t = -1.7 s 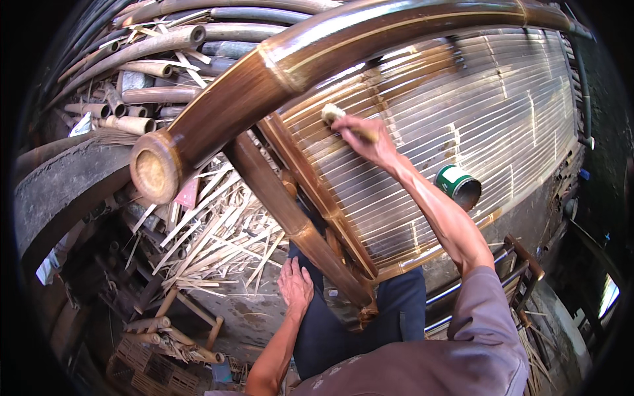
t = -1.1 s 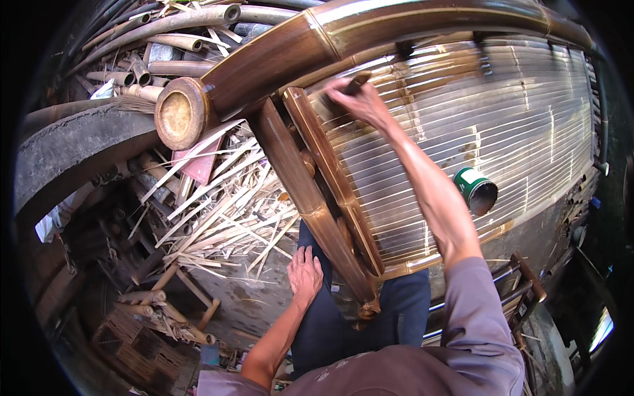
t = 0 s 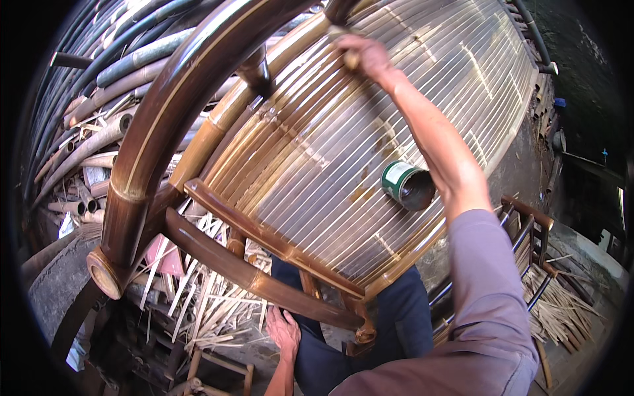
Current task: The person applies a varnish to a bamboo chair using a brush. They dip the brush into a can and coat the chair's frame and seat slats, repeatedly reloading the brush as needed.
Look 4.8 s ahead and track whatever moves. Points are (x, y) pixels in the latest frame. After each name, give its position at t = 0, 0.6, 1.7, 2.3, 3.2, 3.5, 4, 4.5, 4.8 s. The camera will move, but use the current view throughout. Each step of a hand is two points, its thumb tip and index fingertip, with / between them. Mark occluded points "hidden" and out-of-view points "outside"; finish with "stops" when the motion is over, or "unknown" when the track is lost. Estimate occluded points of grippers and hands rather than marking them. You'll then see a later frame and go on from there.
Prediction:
wooden-handled paintbrush: (347, 48) (264, 212) (296, 215) (328, 204) (275, 221) (336, 186) (234, 189) (261, 146) (298, 116)
right hand: (344, 53)/(332, 50) (267, 225)/(261, 224) (296, 224)/(288, 219) (326, 207)/(318, 209) (272, 227)/(264, 222) (330, 190)/(326, 185) (228, 198)/(223, 195) (254, 157)/(244, 155) (291, 116)/(289, 105)

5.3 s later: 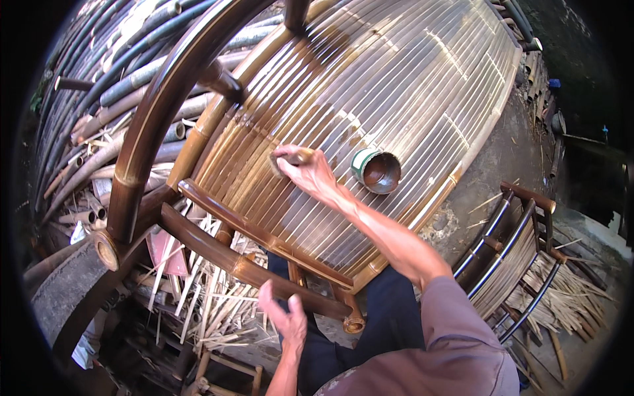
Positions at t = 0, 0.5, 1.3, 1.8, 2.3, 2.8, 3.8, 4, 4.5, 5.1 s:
wooden-handled paintbrush: (292, 158) (462, 201) (453, 223) (451, 184) (427, 171) (458, 189) (372, 120) (290, 210) (264, 189) (369, 172)
green varnish can: (376, 170) (377, 174) (390, 173) (424, 171) stops
left hand: (296, 296)/(268, 283) (375, 203)/(347, 161) (391, 190)/(369, 155) (425, 188)/(412, 154) (419, 190)/(395, 153) (365, 243)/(346, 218) (280, 303)/(262, 301) (278, 299)/(260, 296) (267, 300)/(255, 297) (269, 303)/(257, 299)
right hand: (280, 163)/(277, 157) (470, 194)/(462, 189) (459, 219)/(454, 212) (447, 187)/(451, 171) (422, 171)/(425, 160) (462, 188)/(462, 176) (367, 119)/(361, 118) (289, 205)/(283, 207) (263, 186)/(256, 183) (349, 184)/(346, 180)

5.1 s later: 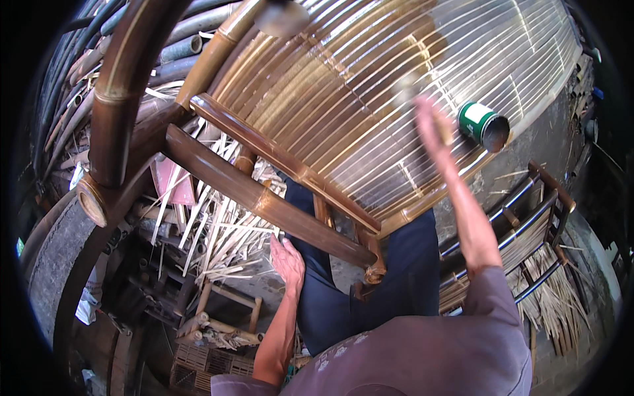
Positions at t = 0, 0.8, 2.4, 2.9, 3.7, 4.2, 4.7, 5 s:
wooden-handled paintbrush: (426, 111) (318, 170) (370, 184) (387, 183) (399, 202) (413, 218) (502, 165) (469, 144)
left hand: (286, 242)/(272, 237) (296, 244)/(282, 239) (289, 241)/(274, 234) (281, 245)/(266, 237) (313, 255)/(283, 243) (443, 163)/(444, 107) (462, 145)/(463, 100) (459, 139)/(464, 103)
right hand: (401, 119)/(397, 114) (313, 175)/(304, 171) (383, 173)/(372, 163) (383, 187)/(380, 177) (394, 205)/(393, 197) (408, 214)/(410, 204) (495, 163)/(509, 145) (474, 145)/(477, 124)

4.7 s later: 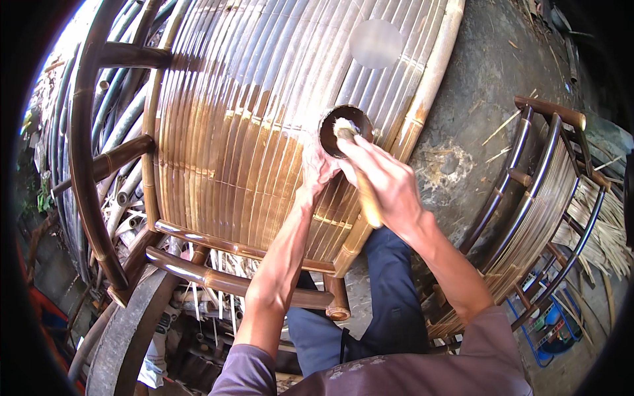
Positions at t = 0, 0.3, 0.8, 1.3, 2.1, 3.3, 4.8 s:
wooden-handled paintbrush: (359, 170) (326, 166) (301, 193) (323, 180) (357, 17) (382, 31) (302, 232)
green varnish can: (345, 131) (334, 138) (298, 162) (235, 174) (198, 165) stops
left hand: (351, 158)/(312, 118) (337, 158)/(305, 125) (302, 175)/(270, 149) (263, 179)/(215, 169) (229, 177)/(184, 184) (286, 329)/(282, 327) (277, 314)/(264, 308)
right hand: (355, 172)/(345, 144) (338, 161)/(322, 139) (296, 192)/(285, 173) (336, 172)/(319, 160) (334, 27)/(332, 29) (373, 48)/(367, 49) (307, 218)/(302, 219)

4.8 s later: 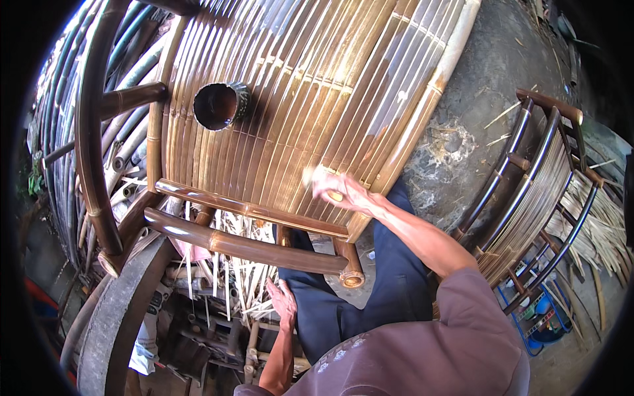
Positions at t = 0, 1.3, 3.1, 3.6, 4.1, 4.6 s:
wooden-handled paintbrush: (324, 187) (373, 179) (256, 202) (350, 239) (353, 208) (377, 133)
left hand: (284, 283)/(268, 278) (326, 313)/(321, 314) (366, 303)/(366, 299) (359, 301)/(357, 298) (355, 299)/(351, 296) (364, 295)/(360, 295)
right hand: (330, 172)/(324, 173) (373, 173)/(365, 167) (260, 209)/(254, 215) (348, 244)/(346, 242) (349, 212)/(345, 211) (377, 126)/(373, 126)

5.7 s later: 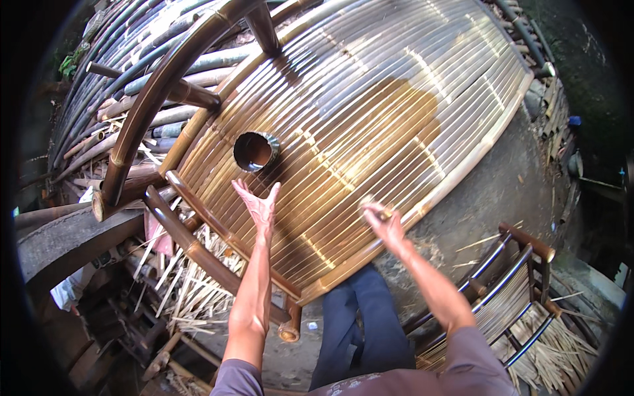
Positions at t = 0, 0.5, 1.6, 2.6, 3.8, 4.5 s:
wooden-handled paintbrush: (377, 210) (394, 237) (514, 142) (494, 76) outside outside
green varnish can: (257, 151) (258, 151) (481, 66) (487, 70) stops
left hand: (277, 184)/(233, 180) (280, 157)/(233, 159) (482, 87)/(467, 58) (436, 219)/(411, 205) (424, 79)/(397, 67) (424, 49)/(393, 41)
right hand: (366, 214)/(365, 208) (385, 237)/(387, 236) (515, 141)/(511, 135) (493, 74)/(490, 64) outside outside

